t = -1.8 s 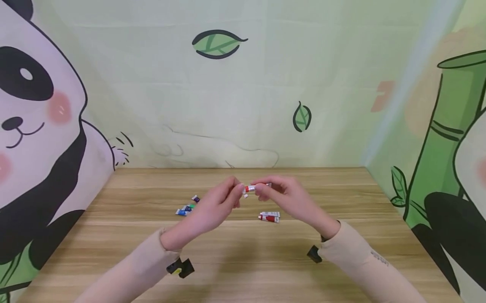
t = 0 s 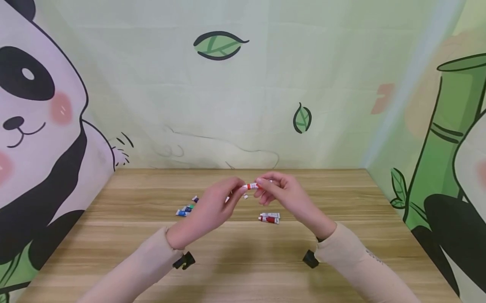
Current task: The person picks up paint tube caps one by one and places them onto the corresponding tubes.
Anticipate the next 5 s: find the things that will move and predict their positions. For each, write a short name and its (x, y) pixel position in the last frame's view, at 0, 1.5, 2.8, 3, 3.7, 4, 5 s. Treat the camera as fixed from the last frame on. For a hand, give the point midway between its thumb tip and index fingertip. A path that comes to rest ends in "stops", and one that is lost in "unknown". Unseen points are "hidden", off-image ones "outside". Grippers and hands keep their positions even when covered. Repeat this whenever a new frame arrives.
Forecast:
orange paint tube: (252, 186) (265, 177) (269, 190) stops
left hand: (244, 188) (253, 178) (257, 188) (257, 189) (257, 189) (257, 188) (234, 184)
right hand: (252, 181) (268, 175) (272, 188) (272, 189) (273, 190) (273, 191) (270, 200)

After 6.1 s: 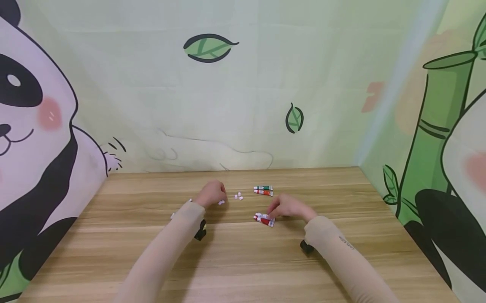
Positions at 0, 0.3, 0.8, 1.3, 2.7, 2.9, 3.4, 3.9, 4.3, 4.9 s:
white paint tube: (265, 215) (265, 216) (265, 213) (265, 194) (247, 191) stops
small white tube cap: hidden hidden hidden (223, 183) (238, 187) stops
left hand: (224, 193) (224, 193) (223, 188) (223, 180) (236, 186) stops
right hand: (264, 210) (263, 211) (263, 208) (263, 192) (250, 190) (249, 190) (248, 186) stops

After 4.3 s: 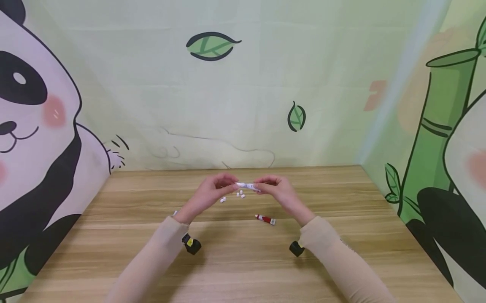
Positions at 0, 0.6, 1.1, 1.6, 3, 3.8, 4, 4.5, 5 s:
right hand: (251, 182) (251, 182) (252, 182) (250, 184) (252, 183) (249, 189) (247, 191) (248, 192) (249, 187)

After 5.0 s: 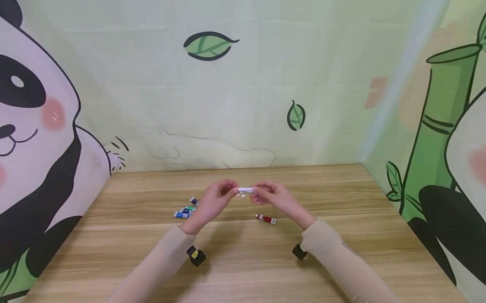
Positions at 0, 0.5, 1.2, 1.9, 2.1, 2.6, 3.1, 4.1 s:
white paint tube: (248, 190) (249, 189) (251, 191) (253, 185) (255, 184) (264, 187) (266, 192) (266, 195)
left hand: (237, 186) (237, 185) (238, 186) (243, 181) (244, 180) (251, 182) (254, 188) (253, 190)
right hand: (249, 187) (250, 187) (251, 190) (256, 184) (258, 183) (267, 186) (270, 192) (270, 194)

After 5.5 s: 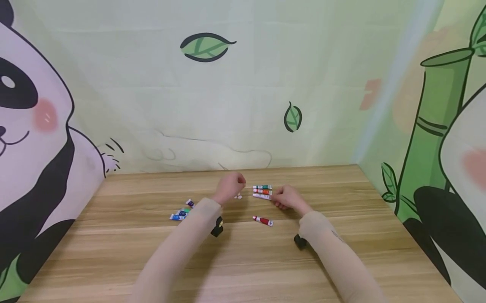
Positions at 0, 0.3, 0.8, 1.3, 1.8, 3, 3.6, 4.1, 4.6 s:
dark red paint tube: (263, 221) (263, 221) (263, 221) (262, 220) (262, 221) (276, 223) (280, 221) (278, 217) (279, 217)
left hand: (242, 181) (234, 178) (218, 184) (204, 195) (200, 203) (210, 199) (214, 202) (217, 201) (221, 201)
right hand: (267, 197) (265, 199) (260, 207) (258, 215) (260, 216) (273, 221) (276, 219) (275, 215) (275, 215)

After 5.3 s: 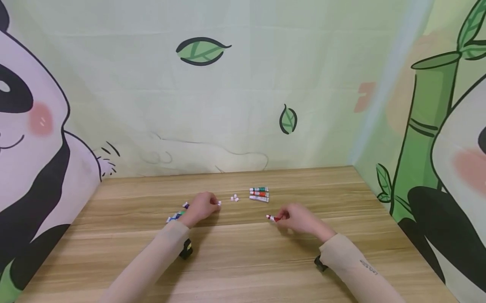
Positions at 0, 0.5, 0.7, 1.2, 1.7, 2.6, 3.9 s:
dark red paint tube: (276, 219) (278, 201) (279, 192) (279, 179) (273, 170) (253, 188) (247, 194)
small white tube cap: (214, 198) (212, 192) (209, 183) (214, 171) (216, 166) (229, 185) (230, 194)
left hand: (219, 202) (212, 189) (209, 181) (213, 170) (215, 166) (228, 185) (228, 192)
right hand: (272, 216) (274, 200) (275, 192) (274, 181) (269, 173) (251, 189) (245, 193)

